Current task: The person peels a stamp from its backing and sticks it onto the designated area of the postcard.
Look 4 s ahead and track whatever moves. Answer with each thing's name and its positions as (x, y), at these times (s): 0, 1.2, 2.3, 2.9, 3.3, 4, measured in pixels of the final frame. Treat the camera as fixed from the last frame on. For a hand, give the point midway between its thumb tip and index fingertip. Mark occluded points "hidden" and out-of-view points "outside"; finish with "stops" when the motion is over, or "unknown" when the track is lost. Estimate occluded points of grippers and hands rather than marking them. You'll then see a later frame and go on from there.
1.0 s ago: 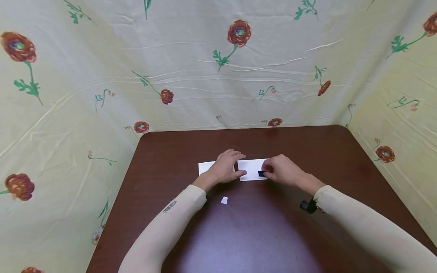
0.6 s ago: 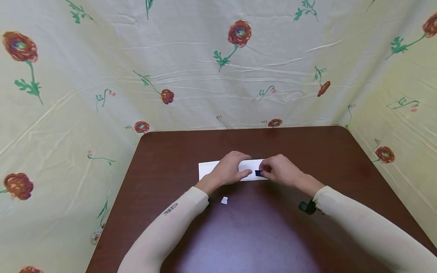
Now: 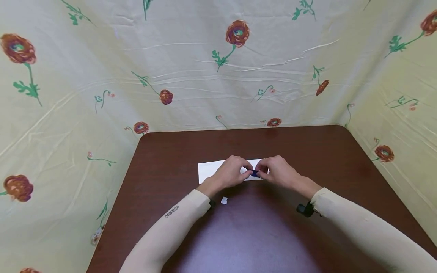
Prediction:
white stamp backing paper: hidden hidden (252, 171) (254, 170) (257, 170) (268, 168)
right hand: (249, 173) (246, 175) (246, 173) (249, 172) (254, 170) (265, 168)

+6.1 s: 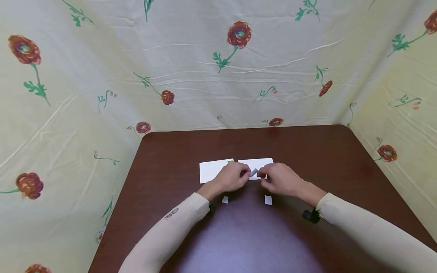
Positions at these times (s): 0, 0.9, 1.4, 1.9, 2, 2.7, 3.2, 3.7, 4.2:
blue stamp: (254, 172) (259, 169) (267, 159) (270, 155) (271, 157) (269, 161) stops
left hand: (243, 174) (248, 167) (256, 159) (260, 155) (260, 156) (259, 161) stops
right hand: (254, 178) (256, 170) (263, 157) (267, 154) (267, 155) (266, 161) stops

